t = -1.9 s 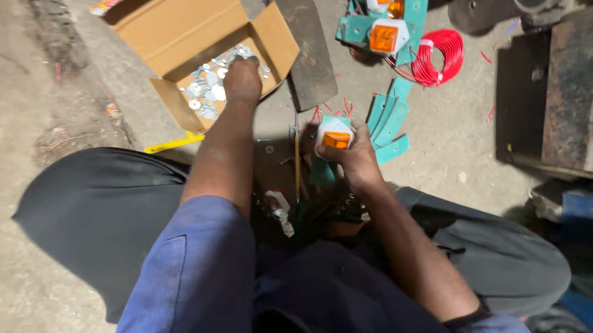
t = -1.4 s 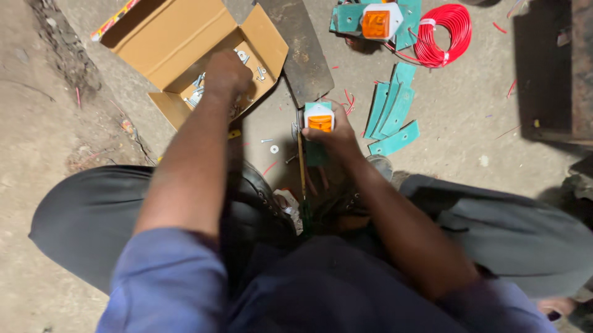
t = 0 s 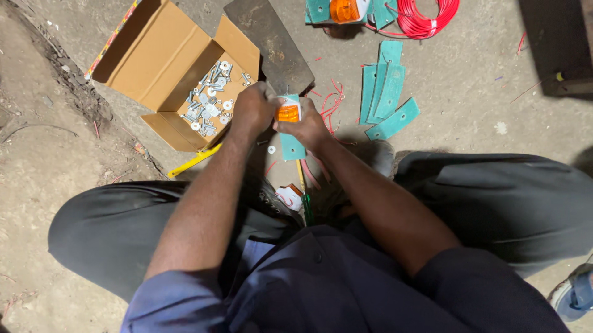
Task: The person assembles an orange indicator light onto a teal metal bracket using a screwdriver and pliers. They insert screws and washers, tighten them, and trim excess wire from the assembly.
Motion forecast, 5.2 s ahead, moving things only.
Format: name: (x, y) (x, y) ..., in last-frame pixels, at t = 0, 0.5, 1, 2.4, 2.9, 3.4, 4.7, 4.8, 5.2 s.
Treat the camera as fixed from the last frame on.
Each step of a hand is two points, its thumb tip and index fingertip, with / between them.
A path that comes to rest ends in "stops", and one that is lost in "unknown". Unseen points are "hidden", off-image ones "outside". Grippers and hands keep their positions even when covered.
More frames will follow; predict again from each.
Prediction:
orange indicator light on teal bracket: (288, 115) (274, 108) (276, 109) (284, 96) (283, 95) (282, 94) (320, 84) (318, 86) (318, 91)
pink-handled pliers: (313, 169) (313, 169) (313, 169) (321, 88) (316, 81) (320, 80) (331, 141) stops
left hand: (281, 101)/(270, 101) (292, 126)/(264, 98) (282, 131)/(262, 95) (283, 117)/(270, 80) (281, 117)/(270, 79) (279, 113)/(267, 76) (334, 110)/(313, 78) (334, 113)/(318, 81) (327, 117)/(312, 78)
right hand: (275, 125)/(289, 103) (285, 99)/(276, 101) (302, 111)/(297, 100) (333, 105)/(329, 97) (324, 99)/(325, 83) (325, 89)/(324, 87) (345, 96)/(330, 93) (339, 103)/(330, 101) (335, 122)/(334, 109)

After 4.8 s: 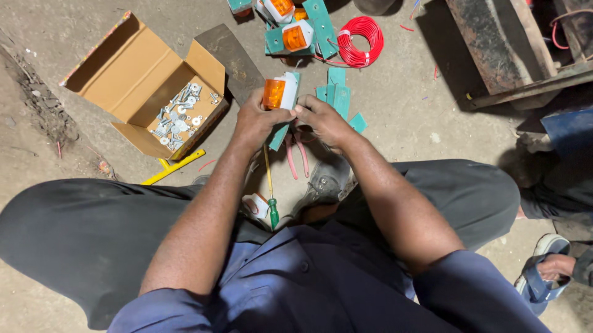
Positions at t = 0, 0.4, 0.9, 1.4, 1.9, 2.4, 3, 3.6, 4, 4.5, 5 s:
orange indicator light on teal bracket: (279, 95) (280, 100) (283, 104) (309, 108) (313, 107) (309, 108) (315, 100) (312, 99) (311, 99) (313, 100) (316, 90)
green-handled screwdriver with yellow shaft: (270, 181) (270, 181) (270, 181) (270, 181) (277, 173) (260, 134) (275, 168) (272, 169) (269, 172) (268, 163) (268, 161)
left hand: (293, 114)/(279, 91) (288, 121)/(274, 91) (297, 123)/(275, 98) (268, 173)/(263, 167) (284, 171)/(273, 166) (273, 164)/(260, 149) (251, 205)/(244, 197) (244, 202)/(251, 207) (234, 202)/(246, 210) (237, 195)/(230, 189) (231, 181)/(239, 186)
right hand: (298, 109)/(291, 111) (297, 128)/(295, 120) (304, 88)/(304, 84) (304, 89)/(317, 81) (298, 101)/(319, 82) (296, 108)/(313, 87) (300, 105)/(319, 82) (294, 107)/(314, 83) (295, 108)/(313, 83) (294, 106)/(317, 88) (298, 96)/(324, 77)

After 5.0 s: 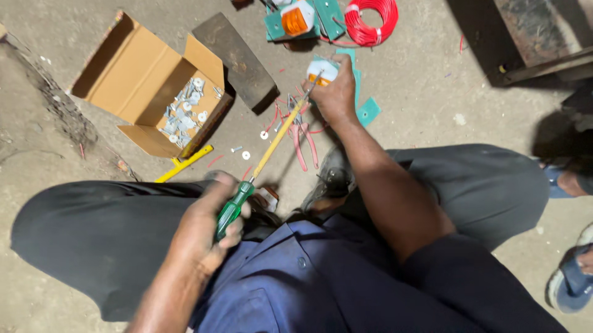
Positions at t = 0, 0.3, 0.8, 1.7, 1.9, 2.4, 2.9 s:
green-handled screwdriver with yellow shaft: (263, 161) (254, 151) (261, 162) (259, 166) (254, 159) (252, 159) (258, 168)
left hand: (230, 181)/(240, 184) (225, 192)/(212, 173) (228, 193)/(237, 190) (237, 198)/(237, 189) (235, 194)/(224, 181) (229, 191)/(219, 180) (225, 193)/(237, 193)
right hand: (302, 83)/(329, 60) (299, 84)/(325, 60) (297, 82)/(325, 60) (294, 78)/(310, 76) (298, 72)/(314, 73) (299, 76)/(314, 74) (294, 81)/(307, 78)

